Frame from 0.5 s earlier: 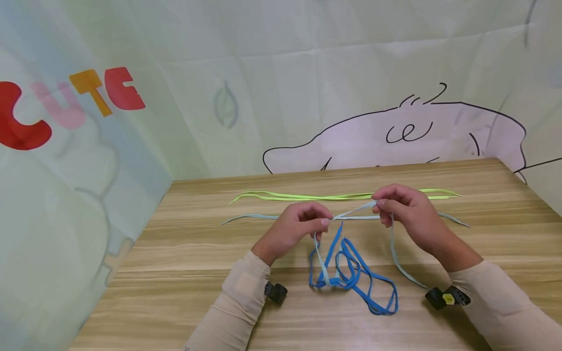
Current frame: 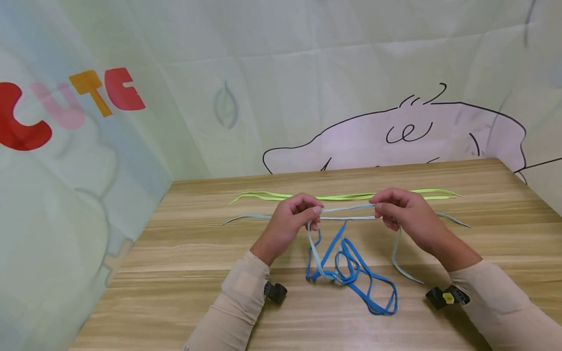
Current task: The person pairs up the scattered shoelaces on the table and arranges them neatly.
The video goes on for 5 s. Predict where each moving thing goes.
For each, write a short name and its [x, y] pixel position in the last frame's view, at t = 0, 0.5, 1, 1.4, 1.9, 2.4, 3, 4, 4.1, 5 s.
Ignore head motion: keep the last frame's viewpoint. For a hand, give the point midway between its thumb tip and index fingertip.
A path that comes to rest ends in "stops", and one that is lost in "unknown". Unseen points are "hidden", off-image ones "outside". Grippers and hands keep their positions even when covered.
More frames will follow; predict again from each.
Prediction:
light blue shoelace: [346, 208] [344, 208] [341, 205] [341, 205] [339, 204] [342, 199] [352, 206] [347, 192] [348, 191] [341, 184]
left hand: [310, 208] [307, 206] [298, 200] [297, 199] [295, 198] [294, 200] [305, 217] [274, 202] [271, 201] [254, 186]
right hand: [361, 204] [363, 202] [364, 204] [363, 203] [362, 204] [375, 193] [387, 187] [399, 180] stops

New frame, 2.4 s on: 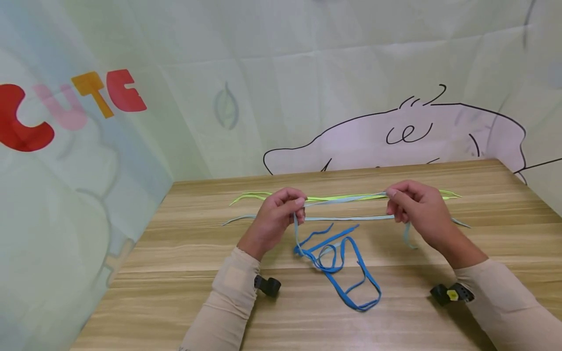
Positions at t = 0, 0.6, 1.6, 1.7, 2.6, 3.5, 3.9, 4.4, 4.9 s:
light blue shoelace: [342, 200] [353, 206] [348, 192] [348, 192] [342, 184] [340, 188] [340, 188] [339, 188] [339, 193]
left hand: [294, 200] [306, 217] [275, 203] [272, 202] [255, 187] [247, 187] [246, 188] [246, 189] [247, 195]
right hand: [375, 194] [387, 187] [399, 181] [400, 180] [400, 181] [402, 180] [402, 181] [405, 181] [406, 188]

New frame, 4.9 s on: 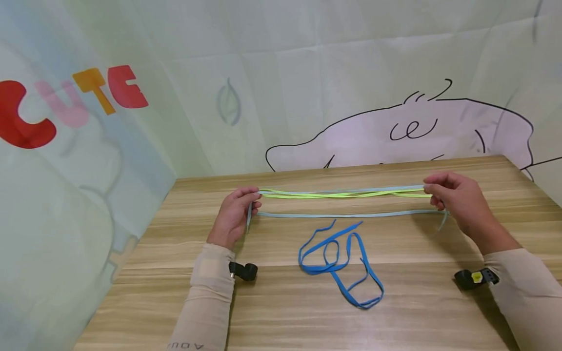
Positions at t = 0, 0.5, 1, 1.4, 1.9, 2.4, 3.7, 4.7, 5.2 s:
light blue shoelace: [342, 190] [342, 197] [342, 202] [342, 208] [341, 210] [340, 212] stops
left hand: [250, 192] [250, 195] [249, 196] [248, 198] [245, 200] [242, 204] [233, 202] [245, 202] [260, 202]
right hand: [411, 185] [411, 189] [411, 189] [412, 194] [410, 198] [407, 202] [410, 204] [407, 201] [402, 201]

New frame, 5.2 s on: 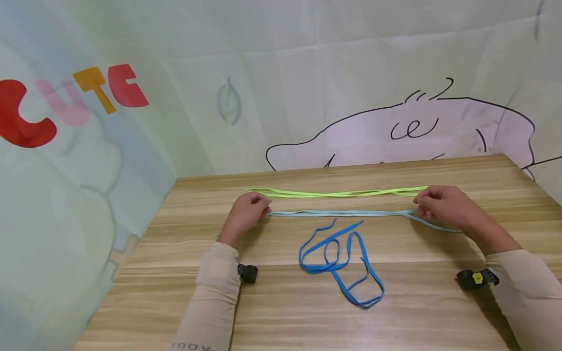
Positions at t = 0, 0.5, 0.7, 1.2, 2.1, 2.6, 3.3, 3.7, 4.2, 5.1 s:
dark blue shoelace: [335, 267] [335, 267] [335, 267] [335, 267] [334, 269] [339, 279] [350, 290] [353, 290] [357, 282] [353, 275]
dark blue shoelace: [350, 293] [350, 293] [350, 293] [350, 293] [350, 293] [350, 302] [355, 315] [356, 323] [366, 305] [366, 305]
left hand: [261, 201] [282, 209] [290, 214] [303, 228] [308, 246] [318, 255] [332, 259] [335, 266] [335, 254] [332, 234]
right hand: [403, 200] [401, 199] [401, 199] [399, 201] [390, 205] [366, 218] [341, 256] [351, 271] [353, 266] [345, 233]

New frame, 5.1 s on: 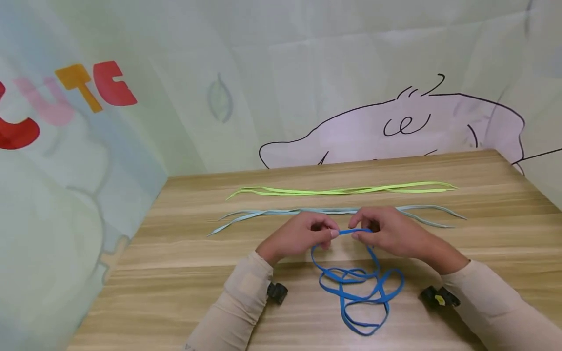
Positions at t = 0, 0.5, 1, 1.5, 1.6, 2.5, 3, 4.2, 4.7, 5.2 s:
dark blue shoelace: [348, 273] [348, 274] [346, 274] [341, 270] [338, 268] [327, 258] [316, 246] [295, 217] [304, 194] [302, 188]
left hand: [326, 232] [325, 227] [321, 221] [320, 221] [318, 221] [308, 209] [305, 205] [289, 208] [264, 194] [240, 184]
right hand: [339, 231] [337, 231] [339, 224] [350, 217] [351, 215] [359, 206] [365, 203] [384, 190] [399, 192] [402, 193]

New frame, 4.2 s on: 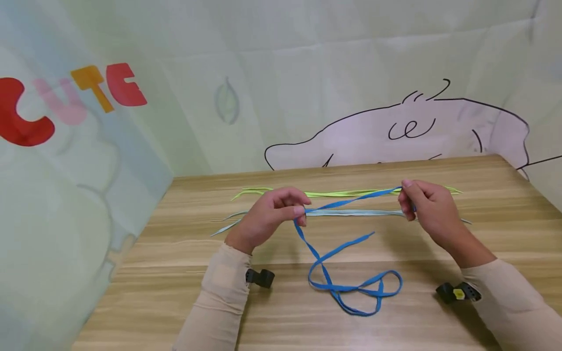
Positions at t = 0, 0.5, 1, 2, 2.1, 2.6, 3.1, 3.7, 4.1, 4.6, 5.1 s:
dark blue shoelace: [301, 217] [310, 195] [309, 189] [320, 205] [322, 208] [323, 220] [325, 225] [329, 233] [330, 239] stops
left hand: [295, 208] [272, 194] [248, 183] [241, 189] [242, 192] [239, 213] [235, 217] [222, 221] [223, 225] [223, 227] [218, 227]
right hand: [390, 192] [404, 195] [407, 195] [404, 204] [403, 205] [407, 215] [409, 224] [418, 230] [425, 237] stops

